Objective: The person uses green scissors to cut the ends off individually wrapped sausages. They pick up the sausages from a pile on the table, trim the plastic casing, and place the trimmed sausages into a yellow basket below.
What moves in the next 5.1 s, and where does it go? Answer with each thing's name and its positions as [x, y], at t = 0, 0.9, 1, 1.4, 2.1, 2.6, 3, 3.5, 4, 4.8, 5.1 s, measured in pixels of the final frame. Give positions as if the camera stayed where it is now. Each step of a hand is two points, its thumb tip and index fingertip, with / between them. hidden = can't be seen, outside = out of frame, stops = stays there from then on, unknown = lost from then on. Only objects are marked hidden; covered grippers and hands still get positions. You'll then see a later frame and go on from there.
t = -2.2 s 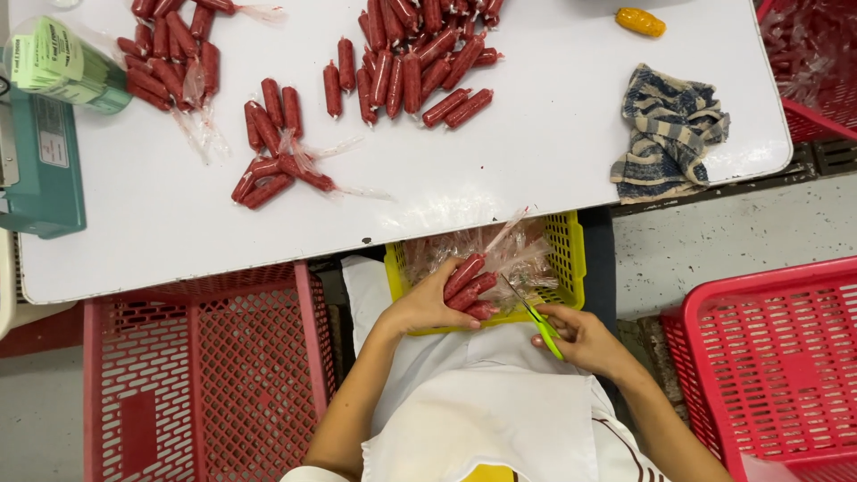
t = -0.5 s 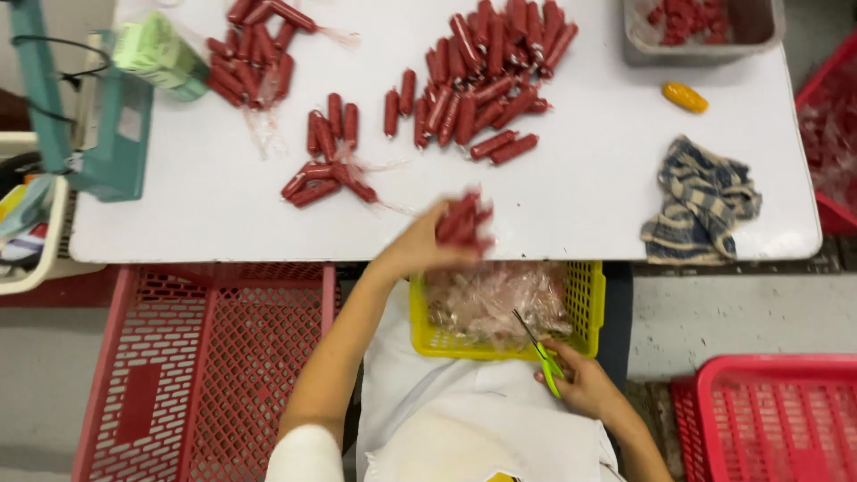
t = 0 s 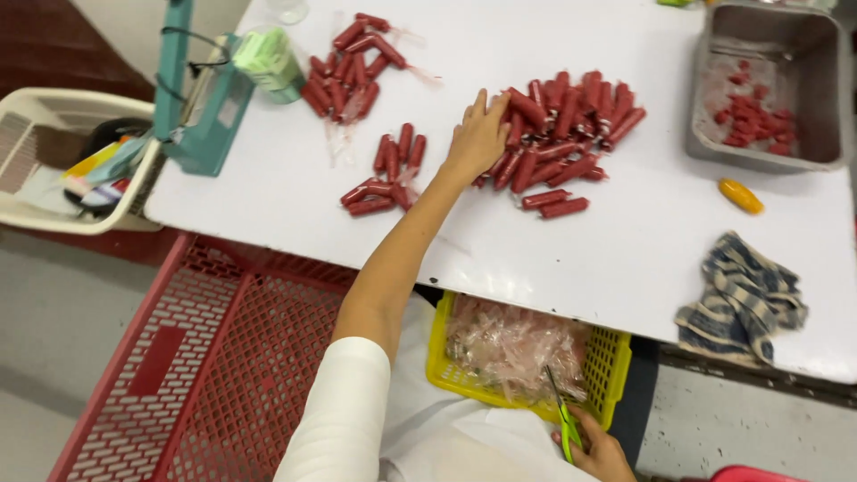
green-handled scissors: [564, 415] [564, 392] [561, 393] [553, 389] [544, 389] [546, 389] [545, 388] [506, 381] [482, 366] [531, 386] [534, 382]
bunch of red wrapped sausages: [376, 193] [376, 193] [376, 193] [372, 179] [390, 191] [386, 188] [376, 197] [374, 210] [409, 245] [507, 330] [512, 333]
left hand: [502, 124]/[502, 97] [370, 156]/[389, 152] [364, 155]/[380, 150] [366, 163]/[363, 152] [381, 183]/[390, 168] [369, 177]/[379, 171] [381, 216]/[374, 172] [370, 229]/[364, 188] [409, 270]/[405, 218] [505, 333]/[543, 290] [499, 336]/[553, 303]
right hand: [559, 434]/[566, 408] [568, 383]/[558, 409] [564, 404]/[564, 392] [550, 410]/[559, 384] [542, 409]/[551, 381] [549, 414]/[553, 382] [553, 417]/[552, 379] [517, 410]/[509, 373] [481, 385]/[481, 350] [521, 410]/[530, 371] [524, 405]/[533, 370]

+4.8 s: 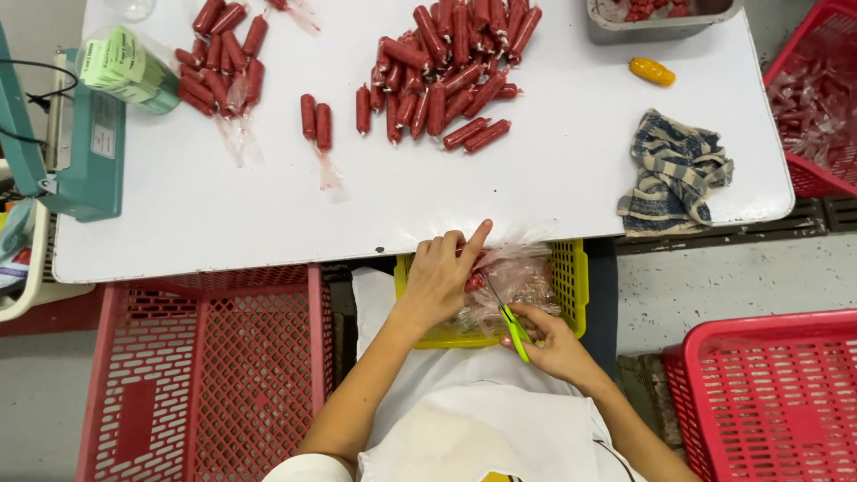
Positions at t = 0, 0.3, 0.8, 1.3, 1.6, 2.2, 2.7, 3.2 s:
green-handled scissors: [508, 316] [509, 311] [526, 320] [526, 326] [527, 319] [523, 332] [521, 328] [529, 326]
bunch of red wrapped sausages: [470, 272] [477, 273] [480, 279] [473, 280] [480, 292] [466, 275] [471, 283] [444, 83]
left hand: [467, 275]/[488, 222] [465, 280]/[501, 231] [481, 292]/[495, 235] [452, 283]/[484, 250] [477, 295]/[502, 270] [477, 296]/[459, 236] [476, 300]/[472, 239] [460, 113]/[438, 24]
right hand: [504, 341]/[504, 303] [506, 336]/[505, 301] [518, 338]/[520, 304] [520, 345]/[520, 315] [523, 343]/[524, 310] [520, 358]/[520, 321] [519, 352]/[518, 319] [526, 350]/[528, 318]

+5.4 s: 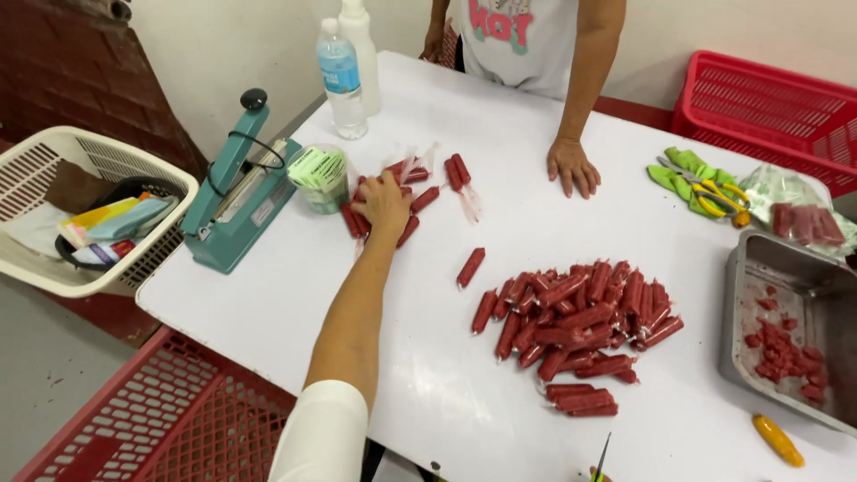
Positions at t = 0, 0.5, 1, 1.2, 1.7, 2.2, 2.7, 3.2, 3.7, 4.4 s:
green-handled scissors: hidden hidden [589, 475] [590, 474] [588, 476] [591, 478] [591, 477] outside outside outside
single red sausage: [470, 266] [470, 266] [477, 254] [488, 252] [517, 246] stops
bunch of red wrapped sausages: hidden hidden hidden hidden hidden hidden [417, 245] [470, 459] outside outside
left hand: [412, 195]/[390, 183] [417, 198]/[392, 176] [464, 237]/[470, 220] [483, 280]/[484, 240] [474, 220]/[474, 170] [446, 213]/[440, 169] [410, 246]/[413, 240] [496, 481]/[483, 433] outside outside

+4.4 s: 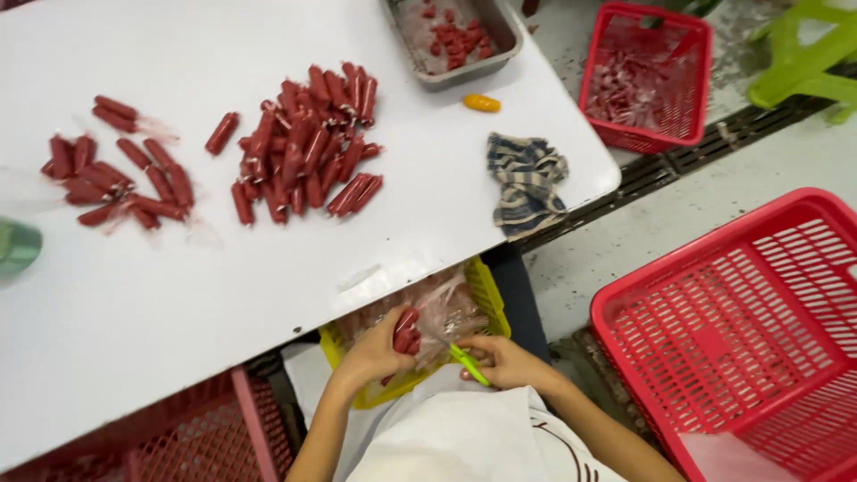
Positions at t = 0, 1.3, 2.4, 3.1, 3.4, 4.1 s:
green-handled scissors: [461, 356] [431, 339] [458, 347] [466, 290] [469, 269] [488, 207]
bunch of red wrapped sausages: [404, 335] [350, 304] [372, 322] [289, 127] hidden hidden
left hand: [418, 369]/[413, 311] [323, 289]/[336, 288] [383, 311]/[357, 288] [316, 117]/[268, 88] [186, 173]/[192, 160] [202, 226]/[192, 197]
right hand: [461, 374]/[452, 343] [438, 358]/[422, 325] [470, 363]/[452, 358] unknown

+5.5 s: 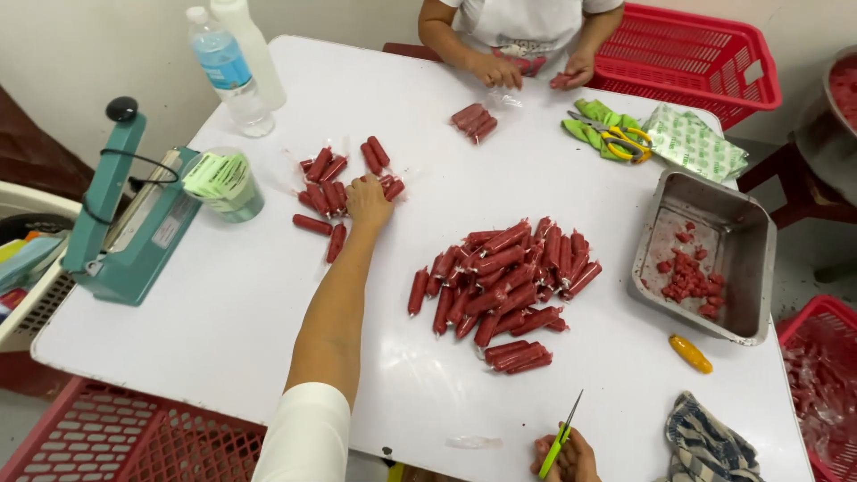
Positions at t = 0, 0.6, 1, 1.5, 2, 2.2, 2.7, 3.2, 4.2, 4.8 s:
green-handled scissors: [561, 436] [530, 473] outside outside outside outside outside outside outside outside
bunch of red wrapped sausages: [384, 191] [418, 369] outside outside outside outside outside outside [509, 476] [494, 467]
left hand: [385, 201]/[370, 181] [430, 389]/[427, 334] outside outside outside outside outside outside [516, 475]/[526, 452] [506, 466]/[511, 446]
right hand: [546, 445]/[567, 428] outside/[530, 454] outside outside outside outside outside outside outside outside

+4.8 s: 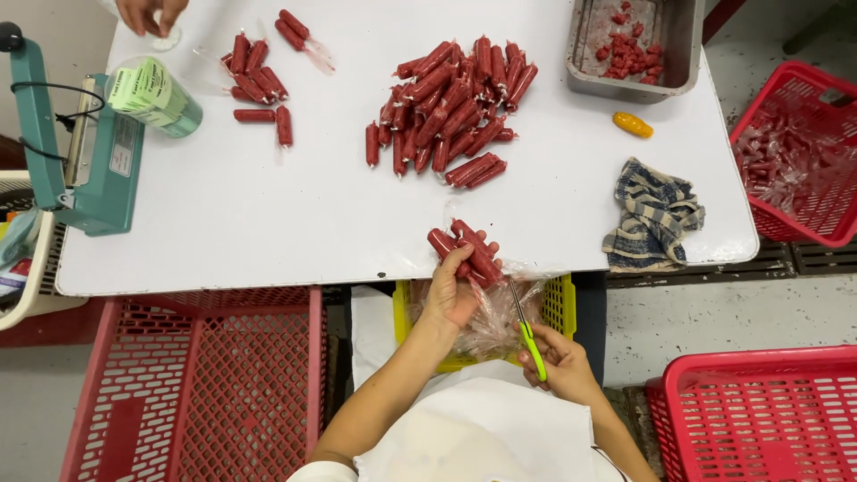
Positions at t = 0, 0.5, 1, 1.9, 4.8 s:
green-handled scissors: [526, 331] [500, 324] [500, 328] [546, 283] hidden
bunch of red wrapped sausages: [466, 253] [466, 252] [470, 258] [486, 296] hidden
left hand: [473, 245]/[478, 236] [467, 239]/[472, 234] [477, 251]/[468, 238] [503, 326]/[498, 276] [262, 71]/[227, 65]
right hand: [520, 356]/[516, 327] [503, 343]/[497, 307] [495, 351]/[488, 328] [522, 297]/[533, 274] unknown

